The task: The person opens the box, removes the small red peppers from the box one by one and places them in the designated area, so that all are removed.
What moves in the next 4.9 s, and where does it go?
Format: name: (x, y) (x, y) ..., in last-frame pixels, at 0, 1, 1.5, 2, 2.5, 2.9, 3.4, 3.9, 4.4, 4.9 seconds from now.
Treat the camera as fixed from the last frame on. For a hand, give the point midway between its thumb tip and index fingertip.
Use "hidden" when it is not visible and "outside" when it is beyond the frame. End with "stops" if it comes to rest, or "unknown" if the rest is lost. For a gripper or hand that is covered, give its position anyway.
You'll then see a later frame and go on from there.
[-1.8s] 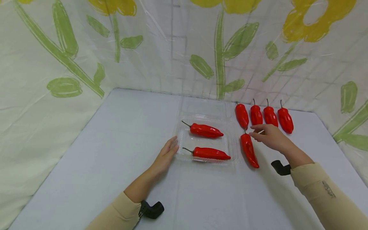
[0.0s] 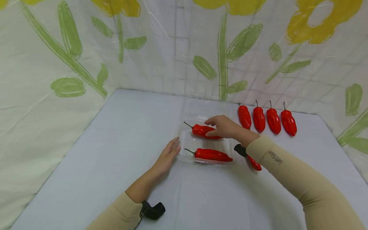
red pepper: (206, 132) (206, 136) (206, 135) (206, 135) (208, 135) (216, 131) (233, 127) (251, 132) (264, 136) (270, 146)
right hand: (203, 130) (200, 137) (199, 136) (197, 134) (201, 133) (210, 129) (228, 124) (248, 128) (260, 130) (268, 140)

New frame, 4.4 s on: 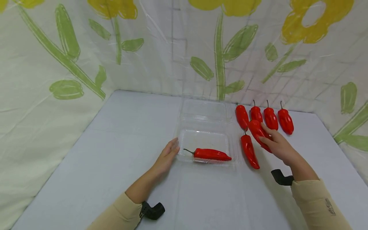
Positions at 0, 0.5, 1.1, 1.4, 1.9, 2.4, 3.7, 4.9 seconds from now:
red pepper: (260, 135) (267, 144) (268, 151) (267, 154) (266, 153) (265, 152) (263, 150) (263, 150)
right hand: (257, 130) (265, 139) (267, 148) (265, 151) (267, 151) (264, 154) (265, 143) (235, 135)

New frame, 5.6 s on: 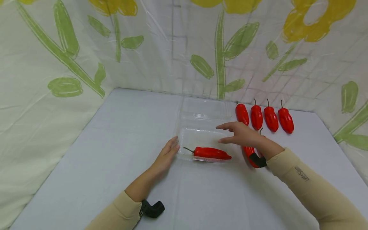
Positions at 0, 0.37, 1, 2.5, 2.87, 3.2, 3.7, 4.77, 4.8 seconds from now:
red pepper: (212, 153) (212, 153) (212, 153) (210, 148) (211, 141) (214, 137) (220, 134) (240, 131) (240, 130)
right hand: (215, 135) (208, 139) (201, 145) (198, 149) (199, 143) (204, 138) (210, 134) (233, 129) (234, 129)

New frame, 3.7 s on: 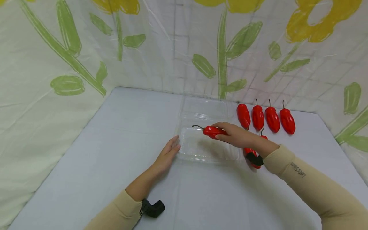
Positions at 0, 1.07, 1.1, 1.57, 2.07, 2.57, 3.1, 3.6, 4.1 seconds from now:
red pepper: (221, 134) (241, 131) (242, 131) (254, 131) (265, 133) (279, 137) (285, 145) (290, 153) (288, 154)
right hand: (211, 134) (234, 130) (235, 130) (248, 127) (258, 128) (274, 129) unknown

